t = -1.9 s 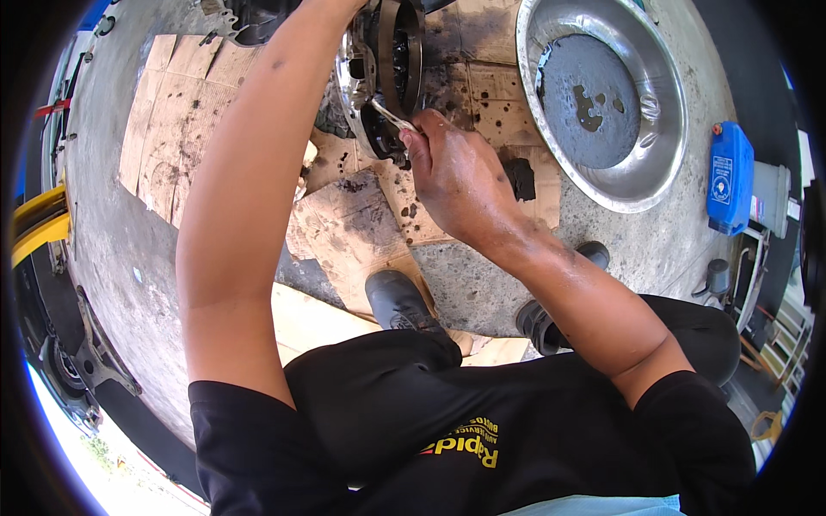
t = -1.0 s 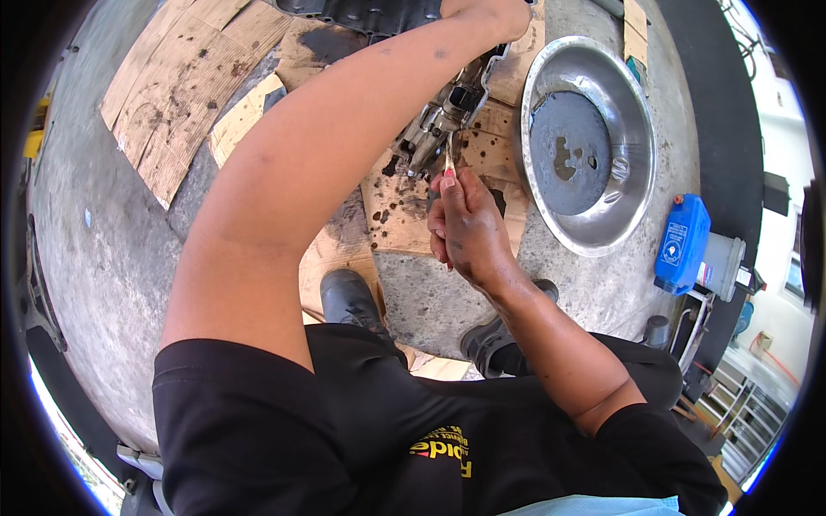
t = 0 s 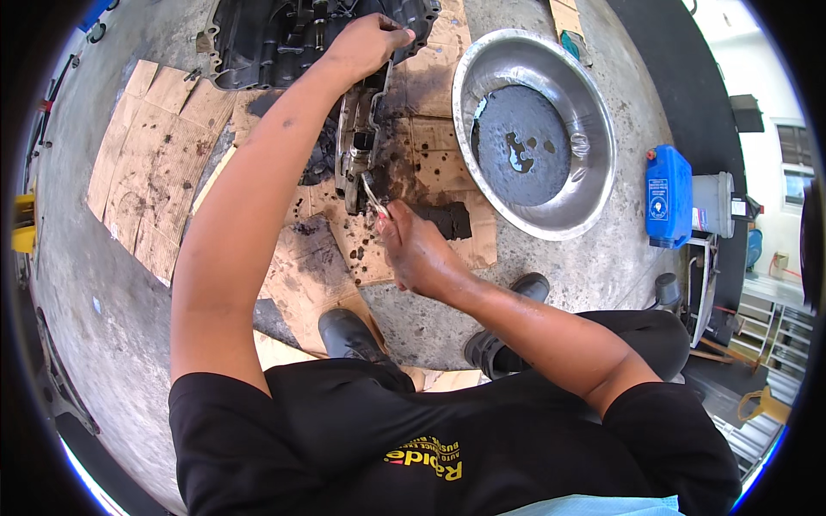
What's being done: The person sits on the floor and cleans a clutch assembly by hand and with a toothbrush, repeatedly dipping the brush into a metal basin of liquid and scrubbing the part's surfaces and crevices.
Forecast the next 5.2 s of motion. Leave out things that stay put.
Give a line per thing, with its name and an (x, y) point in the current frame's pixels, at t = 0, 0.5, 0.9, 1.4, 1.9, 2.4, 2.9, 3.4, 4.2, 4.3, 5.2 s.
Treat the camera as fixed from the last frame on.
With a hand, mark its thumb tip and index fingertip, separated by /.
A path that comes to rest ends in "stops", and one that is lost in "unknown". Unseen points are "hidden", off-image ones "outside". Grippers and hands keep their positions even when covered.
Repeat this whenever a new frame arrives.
round metal clutch pressure plate: (365, 116) (343, 117) (345, 116) (353, 122) (382, 126) (363, 124) (323, 140) (271, 136) (249, 133) (259, 129) (252, 139)
pink and white toothbrush: (379, 208) (384, 224) (422, 179) (412, 178) (383, 152) (378, 156) (409, 175) (394, 161) (363, 156) (363, 160) (350, 151)
left hand: (410, 37)/(396, 33) (363, 31)/(363, 27) (360, 49)/(367, 43) (392, 86)/(397, 62) (447, 112)/(441, 80) (400, 83)/(402, 62) (280, 83)/(287, 82) (196, 77)/(208, 69) (176, 91)/(185, 69) (184, 78)/(192, 62) (177, 94)/(186, 78)
right hand: (379, 223)/(389, 221) (398, 244)/(403, 234) (429, 184)/(440, 188) (429, 179)/(434, 173) (398, 146)/(401, 141) (405, 154)/(403, 157) (430, 176)/(432, 177) (412, 185)/(413, 184) (373, 167)/(374, 168) (372, 182)/(371, 181) (373, 175)/(367, 174)

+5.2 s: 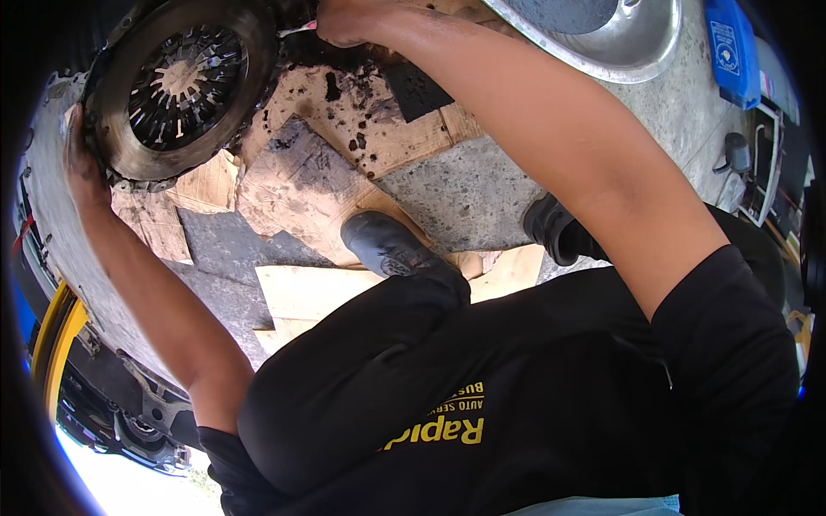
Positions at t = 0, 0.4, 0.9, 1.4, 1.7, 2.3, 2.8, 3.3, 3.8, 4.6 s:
round metal clutch pressure plate: (185, 84) (182, 87) (199, 74) (199, 64) (220, 40) (228, 27) (222, 39) (253, 33) (243, 36) (231, 45)
pink and white toothbrush: (311, 25) (304, 27) (325, 21) outside outside outside outside outside outside outside
left hand: (80, 126)/(83, 103) (80, 118)/(88, 100) (94, 91)/(112, 73) (118, 42)/(150, 21) outside outside outside outside outside (132, 10)/outside
right hand: (353, 39)/(347, 40) (339, 22)/(342, 23) (365, 21)/(364, 18) outside outside outside outside outside outside outside

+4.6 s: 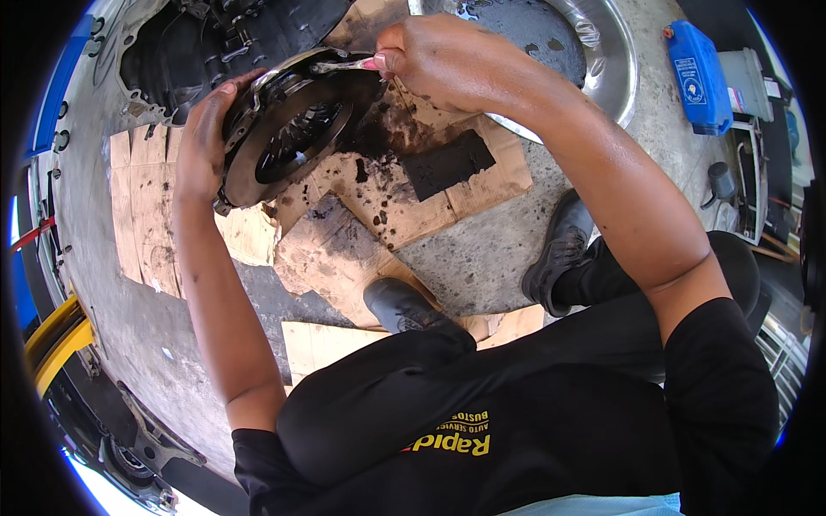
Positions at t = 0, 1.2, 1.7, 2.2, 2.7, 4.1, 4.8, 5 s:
round metal clutch pressure plate: (297, 132) (279, 134) (286, 128) (294, 135) (297, 132) (284, 135) stops
pink and white toothbrush: (369, 63) (276, 114) (286, 91) (322, 78) (351, 78) (310, 138) (286, 105) (281, 127)
left hand: (228, 82)/(265, 74) (208, 78)/(227, 69) (210, 85)/(230, 78) (229, 90)/(258, 77) (232, 89)/(261, 77) (193, 84)/(237, 71) (209, 80)/(245, 65) (202, 76)/(246, 64)
right hand: (393, 63)/(403, 64) (302, 120)/(285, 100) (306, 69)/(299, 72) (342, 58)/(322, 67) (376, 62)/(361, 67) (333, 138)/(313, 126) (313, 88)/(284, 100) (378, 36)/(347, 37)

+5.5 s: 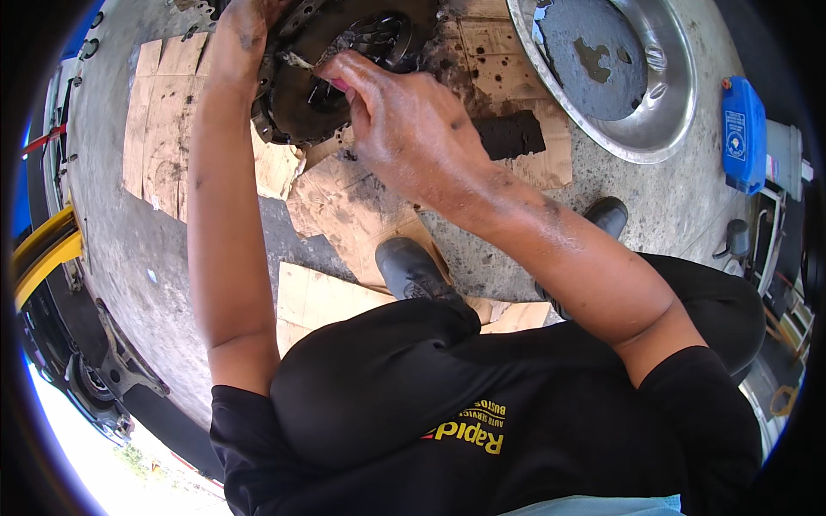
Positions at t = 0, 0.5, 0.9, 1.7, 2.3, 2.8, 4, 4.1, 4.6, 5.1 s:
round metal clutch pressure plate: (351, 58) (353, 53) (350, 55) (346, 65) (357, 64) (379, 55) (366, 59) (368, 59) (369, 55) (363, 60)
pink and white toothbrush: (334, 80) (309, 118) (315, 104) (321, 159) (406, 127) (392, 74) (392, 41) (386, 40) (381, 50) (371, 77)
left hand: outside outside outside outside outside outside outside outside outside (295, 30)/(314, 11)
right hand: (359, 95)/(341, 78) (309, 135)/(312, 107) (325, 132)/(322, 107) (341, 181)/(324, 147) (415, 134)/(416, 132) (415, 65)/(420, 59) (380, 46)/(377, 42) (375, 46)/(367, 43) (374, 59)/(366, 56) (363, 83)/(360, 75)

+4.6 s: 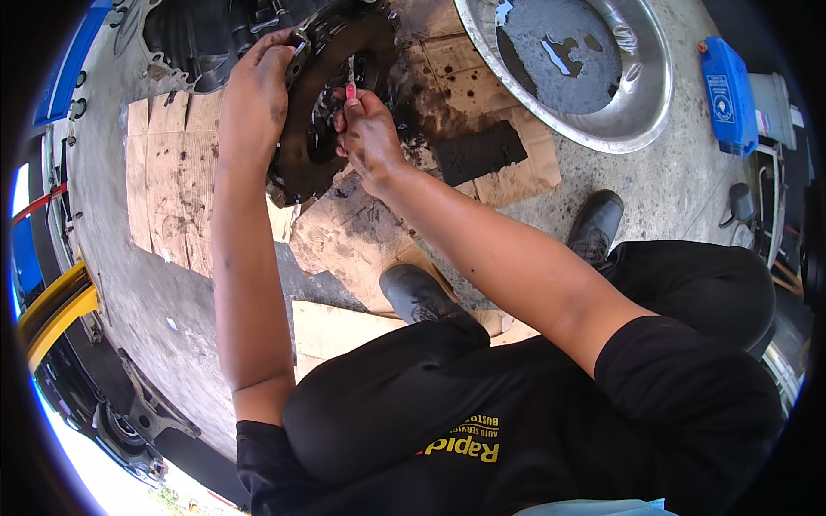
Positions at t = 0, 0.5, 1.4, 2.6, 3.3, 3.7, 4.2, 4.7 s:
round metal clutch pressure plate: (336, 103) (330, 109) (331, 108) (326, 113) (310, 120) (305, 125) (309, 118) (324, 111)
pink and white toothbrush: (351, 90) (346, 118) (310, 138) (351, 118) (367, 100) (364, 58) (361, 136) (362, 148)
left hand: (283, 47)/(300, 36) (262, 94)/(277, 69) (252, 90)/(270, 68) (250, 86)/(269, 68) (265, 74)/(281, 64) (263, 84)/(267, 70) (255, 75)/(264, 58) (305, 54)/(303, 53)
right hand: (346, 100)/(338, 98) (339, 126)/(336, 117) (306, 148)/(314, 150) (360, 114)/(360, 110) (385, 80)/(384, 77) (384, 61)/(386, 59) (360, 156)/(357, 158) (363, 166)/(357, 164)

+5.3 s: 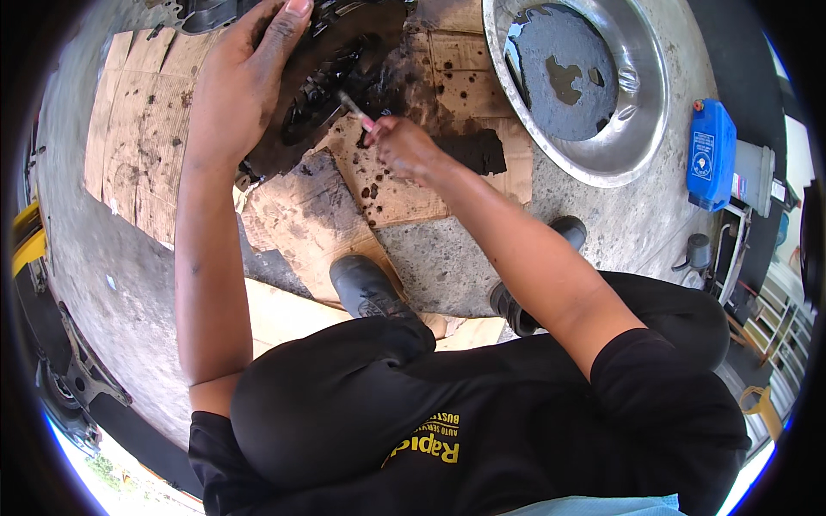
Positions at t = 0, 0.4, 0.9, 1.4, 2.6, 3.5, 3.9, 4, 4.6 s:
round metal clutch pressure plate: (325, 85) (325, 80) (316, 80) (334, 65) (325, 137) (343, 86) (278, 133) stops
pink and white toothbrush: (364, 120) (304, 161) (371, 69) (377, 141) (455, 134) (420, 121) (349, 162) (337, 128) (305, 140)
left hand: (289, 6)/(306, 13) (267, 15)/(285, 16) (261, 17)/(277, 16) (324, 42)/(297, 22) (291, 230)/(222, 154) (259, 45)/(276, 0) (178, 110)/(178, 100) (168, 121)/(178, 106) (178, 115)/(177, 104)
right hand: (367, 131)/(359, 145) (323, 166)/(316, 187) (380, 88)/(383, 91) (401, 157)/(383, 134) (466, 151)/(471, 157) (416, 121)/(429, 148) (359, 160)/(366, 169) (351, 142)/(356, 146) (328, 136)/(339, 140)

